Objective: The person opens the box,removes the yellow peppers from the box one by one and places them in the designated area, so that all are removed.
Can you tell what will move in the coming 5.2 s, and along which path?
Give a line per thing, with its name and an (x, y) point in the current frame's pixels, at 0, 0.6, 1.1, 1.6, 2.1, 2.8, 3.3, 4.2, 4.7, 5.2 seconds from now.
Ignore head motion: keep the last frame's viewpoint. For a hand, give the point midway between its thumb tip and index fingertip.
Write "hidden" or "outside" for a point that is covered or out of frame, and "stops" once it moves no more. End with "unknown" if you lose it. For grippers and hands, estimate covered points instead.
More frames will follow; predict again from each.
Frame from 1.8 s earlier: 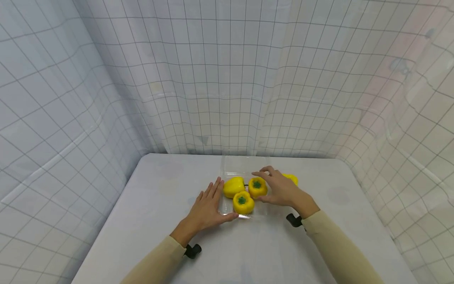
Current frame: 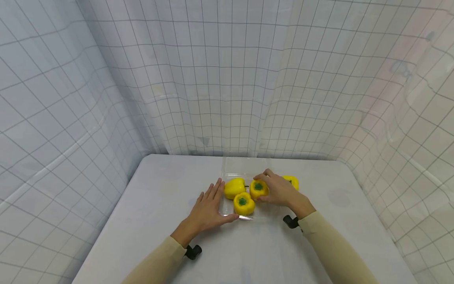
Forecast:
yellow bell pepper: (259, 189) (259, 189) (260, 188) (262, 188) (265, 187) (271, 185) (278, 183) (291, 179) (297, 179) (303, 177)
right hand: (248, 189) (249, 189) (250, 188) (253, 188) (256, 187) (263, 185) (270, 184) (284, 180) (290, 180) (297, 179)

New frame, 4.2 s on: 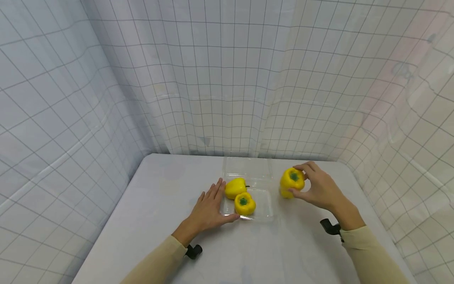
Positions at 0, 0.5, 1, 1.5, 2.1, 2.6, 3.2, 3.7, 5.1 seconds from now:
yellow bell pepper: (292, 180) (298, 180) (305, 178) (313, 179) (315, 182) (315, 184) (314, 187) (312, 189) (310, 191)
right hand: (286, 181) (291, 180) (298, 179) (305, 178) (307, 181) (307, 183) (305, 186) (303, 188) (300, 188)

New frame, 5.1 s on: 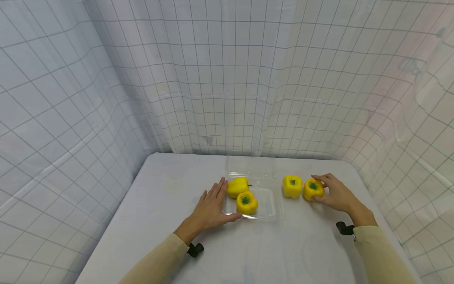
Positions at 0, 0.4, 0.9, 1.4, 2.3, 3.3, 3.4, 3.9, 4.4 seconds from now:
right hand: (303, 188) (303, 188) (303, 187) (301, 185) (296, 183) (284, 186) (283, 186) (276, 188) (268, 190)

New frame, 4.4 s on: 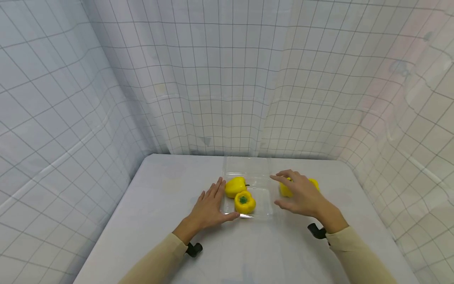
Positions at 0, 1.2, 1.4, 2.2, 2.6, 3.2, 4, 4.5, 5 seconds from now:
right hand: (266, 190) (246, 196) (244, 197) (236, 199) (233, 201) (232, 203) (233, 204) (236, 202) (239, 200)

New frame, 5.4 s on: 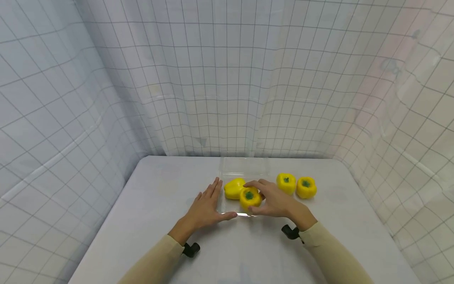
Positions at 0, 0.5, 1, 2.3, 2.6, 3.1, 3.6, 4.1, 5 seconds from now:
yellow bell pepper: (250, 199) (256, 195) (263, 193) (284, 192) (286, 192) (290, 192) (291, 194) (292, 196) (292, 201)
right hand: (239, 198) (245, 195) (252, 192) (274, 191) (276, 192) (279, 192) (281, 193) (282, 194) (281, 199)

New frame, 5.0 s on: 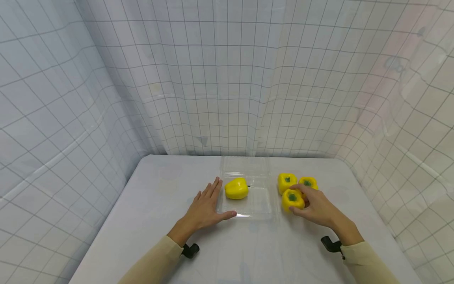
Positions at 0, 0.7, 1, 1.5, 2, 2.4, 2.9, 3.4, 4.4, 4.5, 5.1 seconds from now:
right hand: (282, 199) (279, 201) (279, 202) (279, 202) (278, 202) (279, 201) (281, 198) (280, 195) (261, 190) (259, 190) (251, 187)

